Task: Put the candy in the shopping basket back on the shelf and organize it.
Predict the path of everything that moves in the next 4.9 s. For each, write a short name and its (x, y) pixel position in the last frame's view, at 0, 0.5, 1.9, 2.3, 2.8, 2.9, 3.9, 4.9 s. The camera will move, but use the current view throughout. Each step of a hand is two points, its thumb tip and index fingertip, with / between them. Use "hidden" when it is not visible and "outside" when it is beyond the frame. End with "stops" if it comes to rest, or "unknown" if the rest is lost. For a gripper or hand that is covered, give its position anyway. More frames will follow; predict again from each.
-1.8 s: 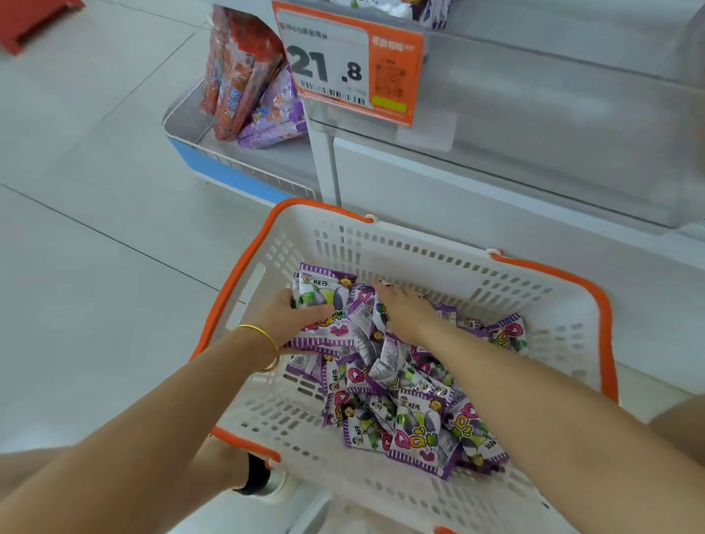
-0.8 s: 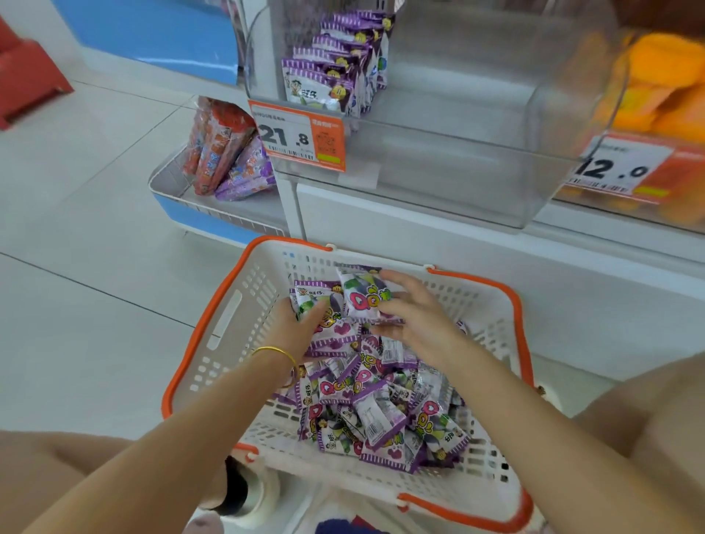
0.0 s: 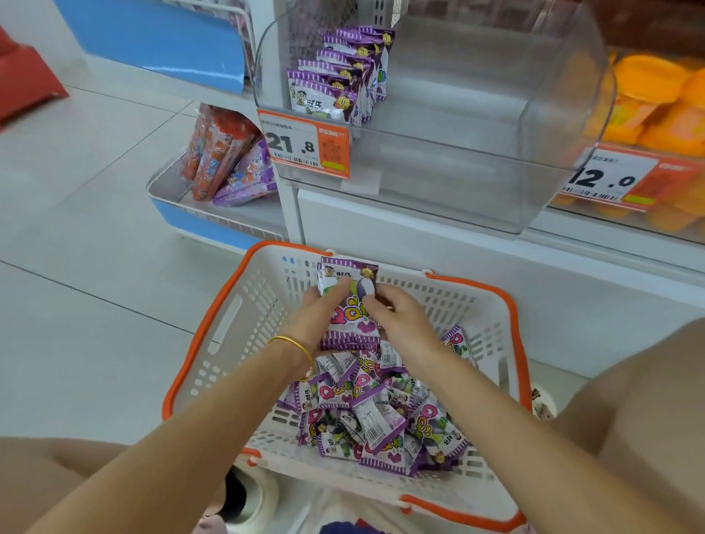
stack of purple candy packets: (349, 303) (333, 305) (337, 287) (341, 268) (318, 68) (306, 37) (303, 51) (305, 78)
purple grape candy packet: hidden (378, 417) (368, 292) (370, 281) (373, 73) (360, 39) (348, 28) (386, 143)
left hand: (358, 272)/(341, 286) (327, 282)/(319, 298) (340, 263)/(324, 266) (345, 244)/(336, 249) (306, 23)/(330, 41) outside/(320, 61) (320, 76)/(291, 1) (310, 80)/(307, 44)
right hand: (364, 292)/(355, 286) (376, 394)/(395, 400) (348, 320)/(363, 272) (363, 268)/(364, 249) (328, 85)/(358, 21) (326, 60)/outside (340, 35)/(356, 25) (384, 116)/(388, 98)

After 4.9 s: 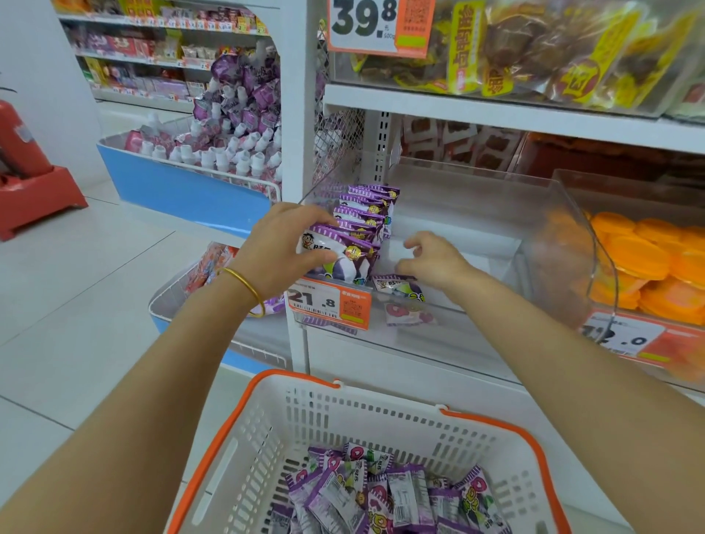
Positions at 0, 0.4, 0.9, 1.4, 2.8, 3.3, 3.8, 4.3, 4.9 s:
stack of purple candy packets: (337, 260) (335, 259) (335, 258) (346, 267) (346, 275) stops
purple grape candy packet: (403, 301) (403, 301) (403, 301) (403, 301) (406, 300) (425, 240) (412, 221) (410, 232) (410, 232)
left hand: (335, 247)/(332, 216) (331, 247)/(333, 218) (329, 239)/(338, 216) (339, 245)/(341, 233) (366, 252)/(362, 221) (366, 239)/(362, 208) (370, 243)/(369, 213) (424, 344)/(431, 316) (403, 523)/(404, 510)
right hand: (397, 267)/(399, 248) (365, 273)/(366, 268) (373, 236)/(376, 235) (371, 228)/(372, 241) (384, 290)/(409, 288) (413, 234)/(442, 220) (409, 225)/(431, 214) (455, 397)/(452, 383) (470, 528)/(486, 496)

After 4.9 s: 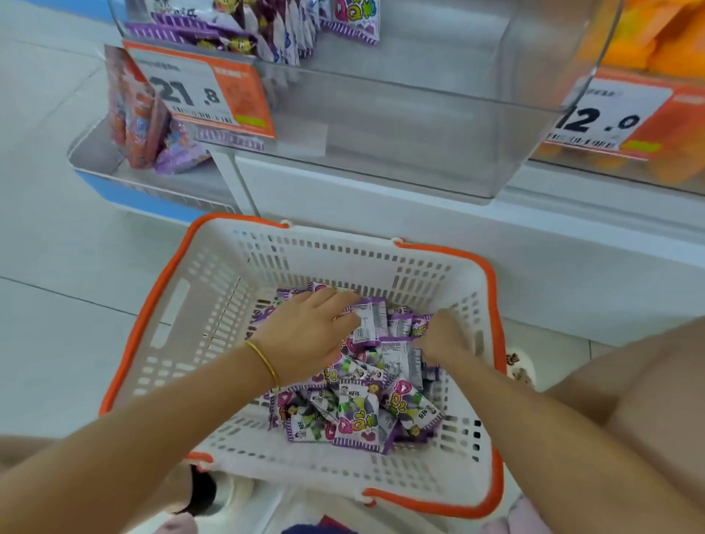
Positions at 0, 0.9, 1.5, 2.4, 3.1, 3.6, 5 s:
stack of purple candy packets: hidden (332, 310) (337, 325) (326, 307) (344, 323) (293, 322) (315, 286)
left hand: (337, 336)/(343, 327) (348, 327)/(355, 312) (339, 305)/(330, 331) (311, 298)/(315, 301) (335, 305)/(302, 262) (300, 317)/(288, 316) (281, 222)/(304, 255)
right hand: (419, 340)/(438, 317) (399, 344)/(419, 328) (410, 398)/(415, 385) (374, 301)/(378, 274) (360, 312)/(364, 303) (354, 364)/(369, 360) (358, 239)/(349, 225)

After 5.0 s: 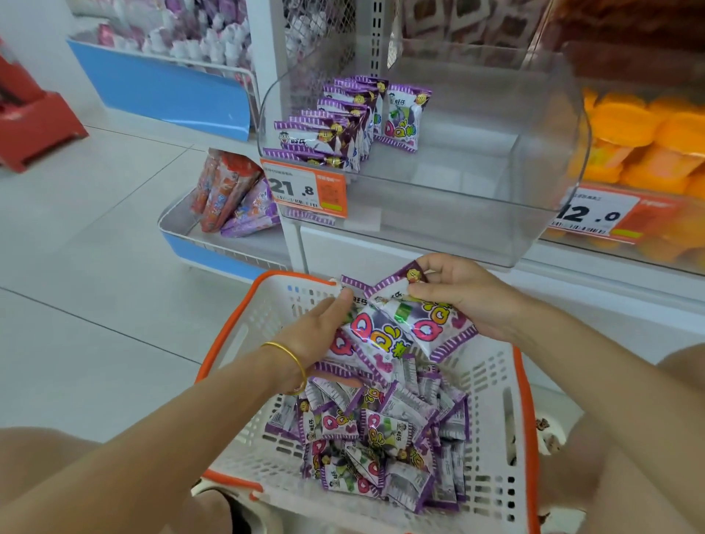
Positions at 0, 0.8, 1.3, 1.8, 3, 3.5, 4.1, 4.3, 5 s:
stack of purple candy packets: (369, 330) (385, 309) (392, 308) (399, 115) (388, 128) (394, 157) stops
stack of purple candy packets: hidden hidden hidden hidden hidden hidden hidden (351, 359) (349, 339)
left hand: (355, 278)/(359, 306) (361, 284)/(367, 286) (407, 285)/(380, 277) (371, 69)/(401, 119) (342, 144)/(333, 120) (365, 320)/(366, 303) (345, 360)/(345, 353) (350, 366)/(356, 354) (358, 341)/(362, 346)
right hand: (407, 294)/(401, 283) (397, 275)/(395, 280) (392, 266)/(402, 244) (382, 131)/(366, 126) (385, 140)/(416, 127) (406, 317)/(399, 312) (389, 399)/(411, 385) (401, 394)/(410, 388) (386, 364)/(379, 353)

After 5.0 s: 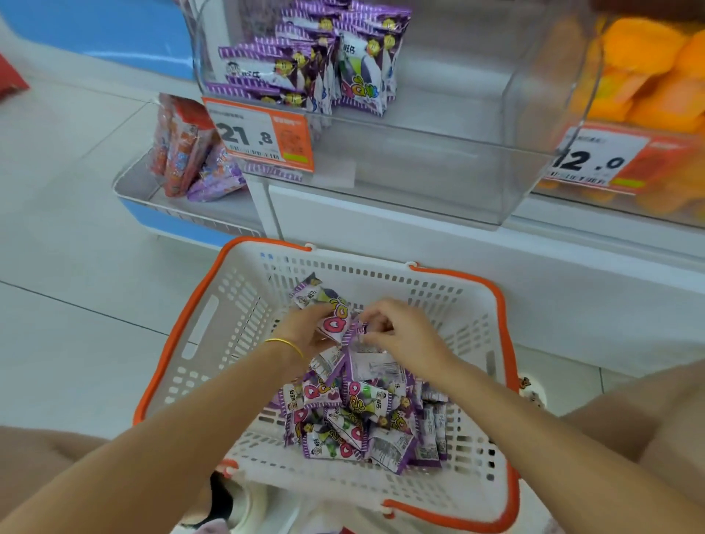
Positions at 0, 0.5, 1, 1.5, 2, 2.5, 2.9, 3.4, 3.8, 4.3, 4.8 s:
stack of purple candy packets: (325, 308) (338, 306) (331, 305) (326, 299) (335, 295) (306, 321) (304, 332) (328, 345) (279, 345) (313, 334) (343, 292)
left hand: (334, 309)/(339, 315) (362, 304)/(361, 305) (324, 269)/(352, 294) (329, 277)/(342, 286) (345, 278)/(354, 279) (317, 312)/(304, 308) (314, 321)/(297, 319) (347, 327)/(320, 327) (288, 335)/(275, 333) (323, 323)/(305, 318) (336, 276)/(310, 283)
right hand: (364, 333)/(357, 322) (376, 290)/(382, 281) (384, 296)/(377, 294) (375, 299)/(375, 291) (347, 304)/(358, 278) (372, 402)/(383, 396) (368, 329)/(365, 321) (325, 310)/(328, 309) (353, 359)/(367, 337) (385, 331)/(390, 313) (376, 283)/(373, 263)

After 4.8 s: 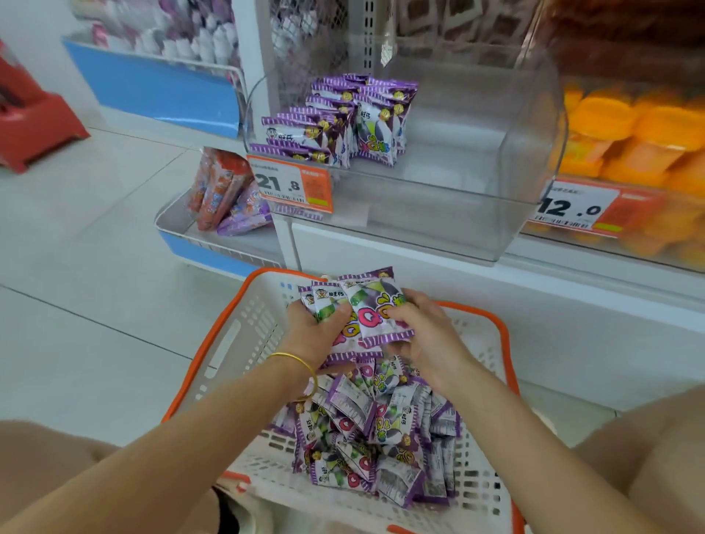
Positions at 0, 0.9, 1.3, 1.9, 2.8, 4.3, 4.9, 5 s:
stack of purple candy packets: (355, 316) (363, 227) (396, 95) (375, 155) (368, 150) stops
purple grape candy packets: hidden hidden hidden hidden hidden (384, 367) (351, 337) (350, 332)
left hand: (349, 302)/(325, 308) (353, 178)/(330, 169) (313, 109)/(307, 94) (325, 144)/(313, 127) (321, 150)/(318, 116) (388, 374)/(376, 308) (347, 329)/(350, 325) (341, 310)/(359, 325)
right hand: (384, 310)/(382, 292) (339, 214)/(345, 193) (374, 86)/(391, 78) (359, 159)/(402, 129) (385, 149)/(410, 122) (398, 352)/(397, 338) (370, 292)/(370, 296) (369, 296)/(369, 293)

